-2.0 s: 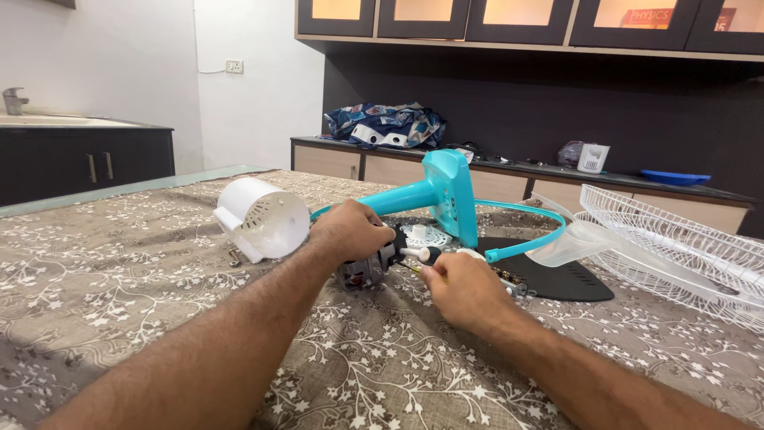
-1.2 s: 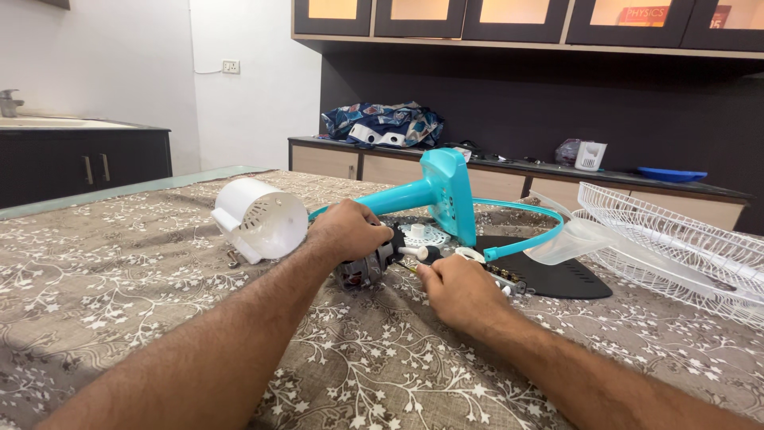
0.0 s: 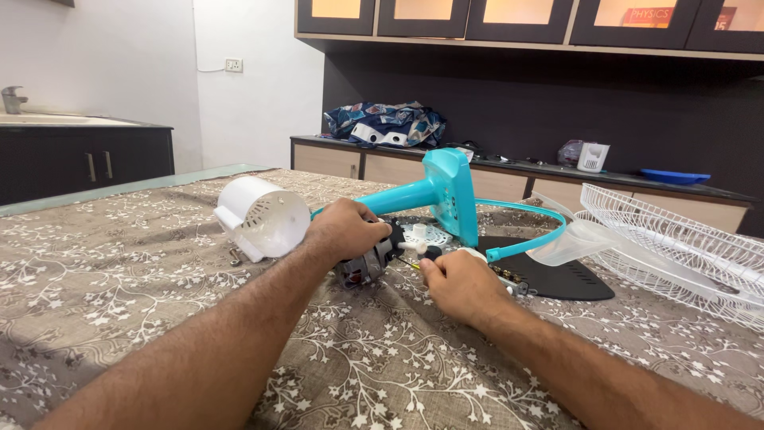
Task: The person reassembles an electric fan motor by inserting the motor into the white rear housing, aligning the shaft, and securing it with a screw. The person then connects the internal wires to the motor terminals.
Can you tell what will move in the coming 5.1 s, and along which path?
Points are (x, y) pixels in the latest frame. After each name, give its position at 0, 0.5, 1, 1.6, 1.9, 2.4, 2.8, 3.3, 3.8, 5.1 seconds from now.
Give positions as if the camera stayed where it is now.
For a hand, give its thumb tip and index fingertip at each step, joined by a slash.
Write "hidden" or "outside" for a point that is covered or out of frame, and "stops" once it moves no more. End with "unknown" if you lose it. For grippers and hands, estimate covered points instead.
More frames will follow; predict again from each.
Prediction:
right hand: (426, 269)/(438, 291) (419, 269)/(436, 275) (419, 270)/(430, 284) (420, 266)/(426, 290) (419, 267)/(430, 287) (419, 261)/(426, 287) (409, 269)/(429, 276) (415, 263)/(420, 293) (411, 261)/(421, 275) (417, 271)/(427, 292)

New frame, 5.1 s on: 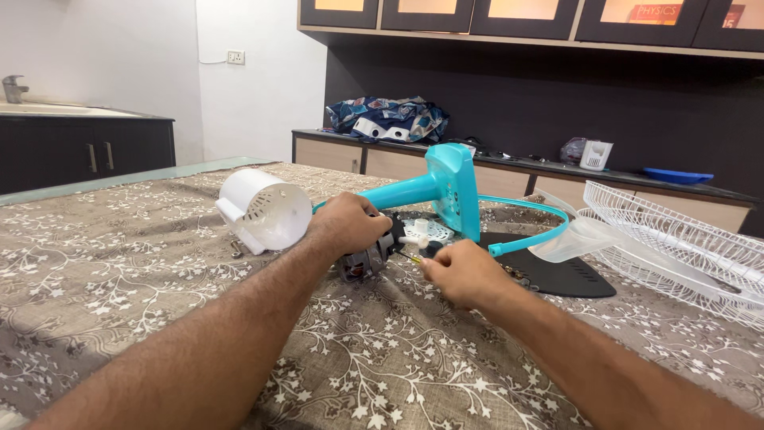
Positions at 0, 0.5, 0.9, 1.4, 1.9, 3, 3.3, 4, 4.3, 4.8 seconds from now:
right hand: (422, 264)/(432, 285) (419, 248)/(434, 273) (423, 243)/(431, 279) (418, 251)/(432, 273) (414, 258)/(432, 266) (419, 248)/(425, 280) (415, 249)/(429, 279) (419, 257)/(432, 272) (417, 261)/(435, 272) (417, 251)/(430, 267)

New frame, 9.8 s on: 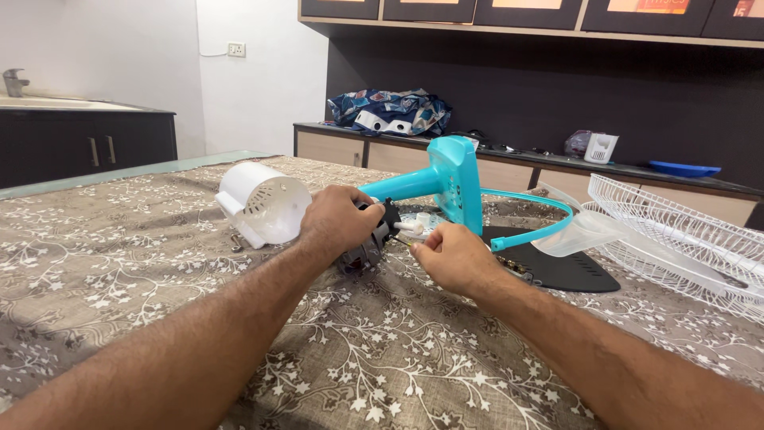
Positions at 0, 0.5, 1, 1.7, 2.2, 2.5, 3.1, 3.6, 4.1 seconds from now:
grey metal fan motor: (366, 241) (367, 243) (367, 247) (365, 248) (372, 255) (373, 254) (376, 244) (406, 226) (406, 217)
yellow-handled screwdriver: (413, 247) (413, 249) (412, 239) (410, 241) (444, 262) (453, 270) (476, 244) (466, 232) (479, 255)
left hand: (378, 211)/(371, 209) (377, 212)/(371, 209) (382, 212)/(373, 209) (385, 216)/(378, 214) (401, 232)/(392, 228) (398, 212)/(382, 216) (403, 259)/(359, 209) (421, 266)/(405, 197) (423, 255)/(399, 187)
right hand: (413, 246)/(429, 256) (415, 255)/(422, 261) (396, 243)/(411, 238) (393, 243)/(405, 255) (443, 271)/(454, 285) (449, 279)/(457, 287) (471, 251)/(474, 253) (429, 231)/(436, 250) (463, 213)/(441, 255)

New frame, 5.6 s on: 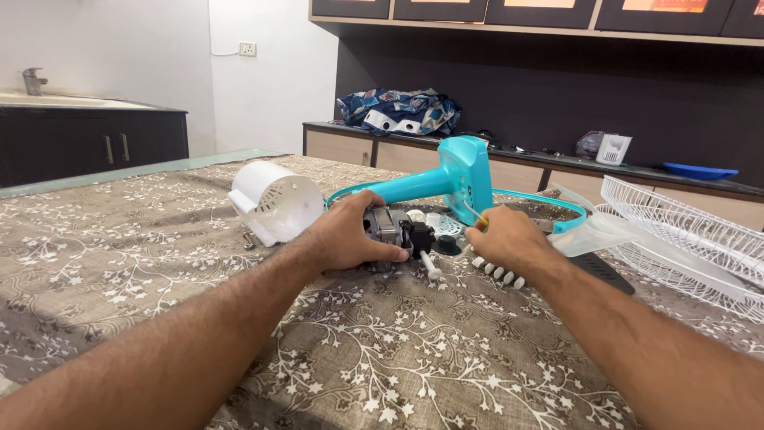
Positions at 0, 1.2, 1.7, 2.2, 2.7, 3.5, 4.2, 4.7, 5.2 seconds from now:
grey metal fan motor: (386, 234) (378, 238) (383, 237) (387, 235) (380, 240) (383, 241) (411, 253) (404, 242) (419, 243)
yellow-handled screwdriver: (480, 221) (468, 240) (470, 241) (471, 243) (432, 247) (459, 234) (479, 211) (422, 236) hidden
white plastic motor housing: (277, 202) (277, 202) (277, 202) (277, 202) (277, 202) (300, 167) (332, 218) (335, 215) (341, 217)
left hand: (404, 260)/(376, 203) (343, 238)/(331, 251) (404, 241)/(373, 206) (403, 257)/(370, 215) (370, 205)/(362, 186) (280, 166)/(277, 146) (330, 213)/(307, 178) (327, 210)/(310, 174) (332, 207)/(311, 190)
right hand: (471, 235)/(478, 237) (448, 246)/(447, 255) (447, 247)/(449, 258) (446, 244)/(445, 255) (418, 252)/(424, 277) (436, 234)/(430, 250) (452, 219)/(471, 222) (391, 277)/(420, 217) (402, 268)/(424, 221)

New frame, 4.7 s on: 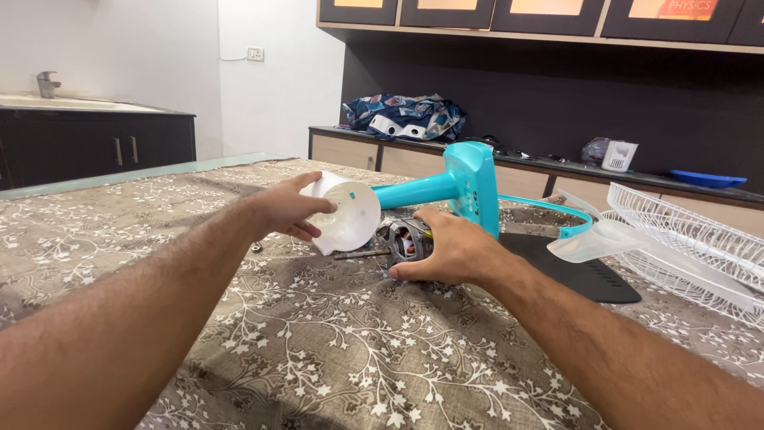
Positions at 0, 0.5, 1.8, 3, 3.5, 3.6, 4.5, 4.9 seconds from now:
grey metal fan motor: (409, 242) (424, 243) (461, 208) (401, 254) (407, 254) (408, 253) (414, 224) (395, 236)
yellow-handled screwdriver: (427, 236) hidden (502, 221) (437, 246) (439, 245) (438, 246) (435, 218) (408, 229)
white plastic motor housing: (343, 214) (349, 216) (354, 212) (330, 230) stops
left hand: (333, 210)/(316, 175) (337, 207)/(317, 190) (345, 190)/(324, 178) (393, 203)/(377, 208) (325, 142)/(335, 150) (317, 147)/(319, 156) (365, 236)/(346, 275) (378, 215)/(399, 234)
right hand: (396, 278)/(425, 217) (408, 268)/(430, 221) (495, 186)/(477, 222) (398, 292)/(398, 213) (396, 292)/(403, 214) (397, 293)/(403, 215) (389, 253)/(431, 222) (375, 259)/(423, 227)

